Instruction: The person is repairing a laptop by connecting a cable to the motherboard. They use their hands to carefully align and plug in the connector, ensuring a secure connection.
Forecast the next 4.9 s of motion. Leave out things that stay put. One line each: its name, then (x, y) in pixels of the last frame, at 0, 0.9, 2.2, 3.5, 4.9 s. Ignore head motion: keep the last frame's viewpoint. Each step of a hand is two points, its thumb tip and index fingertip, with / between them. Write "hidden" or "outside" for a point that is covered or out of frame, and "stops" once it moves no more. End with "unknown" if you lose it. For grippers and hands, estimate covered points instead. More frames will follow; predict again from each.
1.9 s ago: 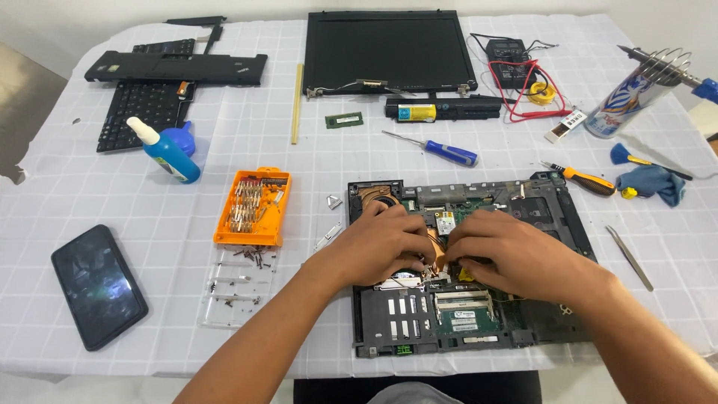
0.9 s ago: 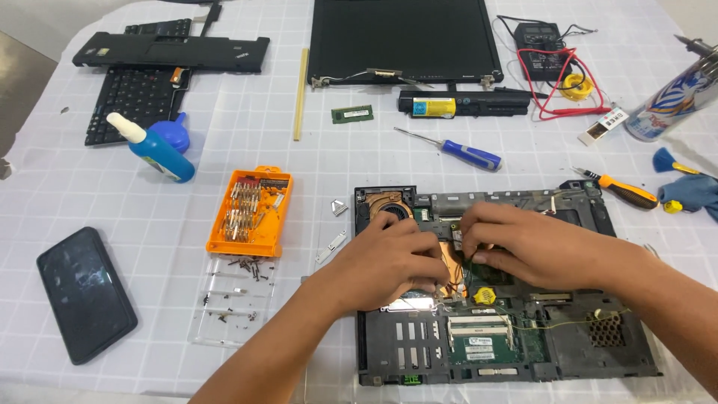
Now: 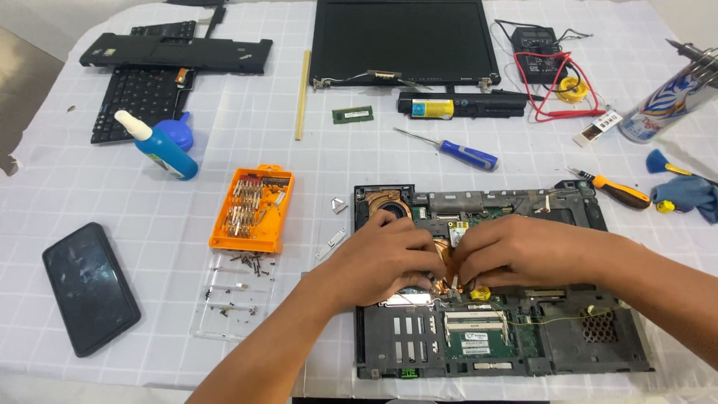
left hand: (429, 286)/(438, 277) (430, 288)/(437, 270) (433, 292)/(430, 268) (429, 289)/(431, 273) (430, 287)/(425, 271)
right hand: (470, 290)/(458, 286) (468, 273)/(459, 282) (469, 280)/(444, 280) (463, 281)/(455, 288) (455, 290)/(458, 294)

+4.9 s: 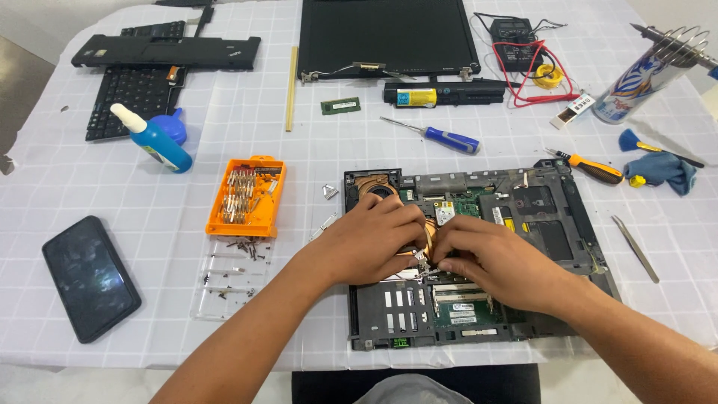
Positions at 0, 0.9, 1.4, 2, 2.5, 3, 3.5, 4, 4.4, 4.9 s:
left hand: (418, 261)/(412, 247) (410, 259)/(417, 244) (414, 260)/(423, 246) (418, 259)/(416, 249) (422, 260)/(419, 251) (417, 261)/(416, 252) (421, 261)/(417, 253) (403, 263)/(413, 258) (404, 261)/(412, 262) (407, 264)/(417, 265)

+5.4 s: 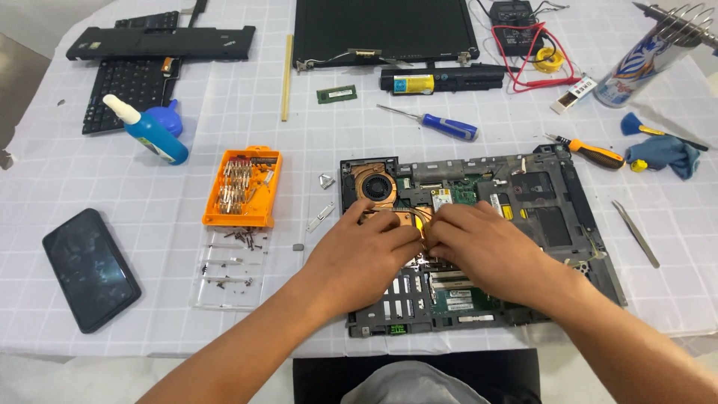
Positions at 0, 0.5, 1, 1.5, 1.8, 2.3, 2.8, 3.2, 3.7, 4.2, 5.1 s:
left hand: (397, 254)/(414, 250) (399, 253)/(414, 248) (420, 251)/(418, 246) (422, 251)/(415, 246) (420, 250)/(413, 247) (399, 246)/(402, 235) (403, 239)/(404, 239) (400, 234)/(407, 238) (401, 234)/(408, 240) (411, 243)/(410, 239) (410, 246)/(411, 243)
right hand: (432, 251)/(434, 247) (449, 249)/(433, 242) (444, 263)/(437, 256) (438, 259)/(434, 256) (442, 263)/(436, 256) (441, 263)/(436, 260) (442, 258)/(427, 254) (437, 260)/(427, 259) (436, 260)/(429, 255) (440, 261)/(428, 258) (446, 262)/(436, 228)

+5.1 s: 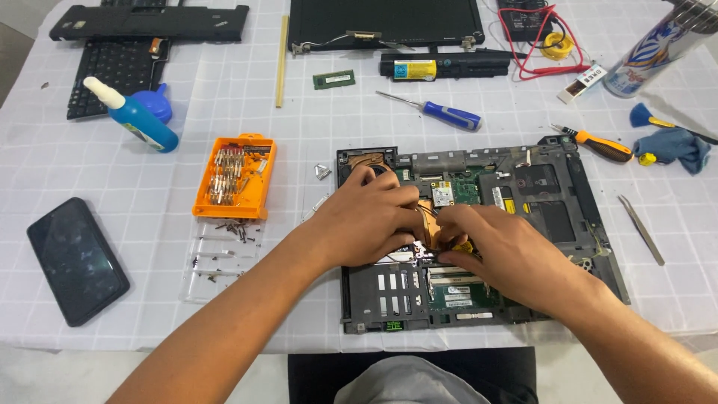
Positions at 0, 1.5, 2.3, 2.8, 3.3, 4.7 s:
left hand: (409, 239)/(410, 235) (410, 241)/(401, 238) (420, 245)/(406, 240) (420, 248)/(406, 241) (421, 250)/(408, 238) (418, 252)/(399, 250)
right hand: (445, 256)/(436, 221) (444, 247)/(440, 245) (449, 256)/(438, 255) (441, 256)/(432, 246) (443, 250)/(435, 244) (430, 251)/(437, 244)

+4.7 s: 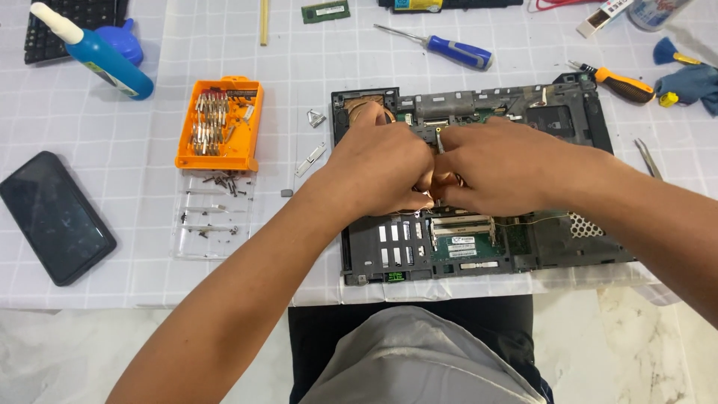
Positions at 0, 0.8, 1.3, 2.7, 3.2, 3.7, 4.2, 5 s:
thin black cable with connector: hidden hidden hidden hidden hidden (436, 179) (439, 178) (434, 162)
left hand: (426, 199)/(406, 197) (422, 198)/(405, 193) (423, 199)/(406, 190) (424, 198)/(409, 194) (422, 195)/(404, 195) (423, 196)/(404, 196) (426, 192)/(412, 188) (424, 237)/(429, 196)
right hand: (439, 197)/(446, 190) (437, 195)/(460, 190) (443, 196)/(455, 183) (442, 191)/(450, 190) (445, 192)/(453, 188) (442, 200)/(461, 189) (451, 192)/(449, 165) (451, 200)/(442, 198)

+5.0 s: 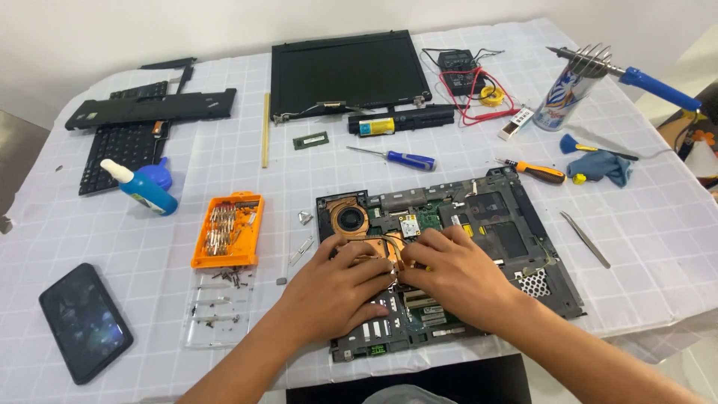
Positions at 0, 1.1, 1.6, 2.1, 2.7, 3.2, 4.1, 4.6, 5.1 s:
left hand: (392, 312)/(392, 276) (383, 296)/(380, 270) (395, 307)/(390, 272) stops
right hand: (415, 278)/(406, 277) (403, 281)/(406, 275) (406, 276)/(403, 274) (409, 274)/(407, 271) (418, 268)/(413, 273) (422, 273)/(412, 271) (410, 270)/(407, 256) (416, 285)/(416, 263) (404, 273)/(412, 260)

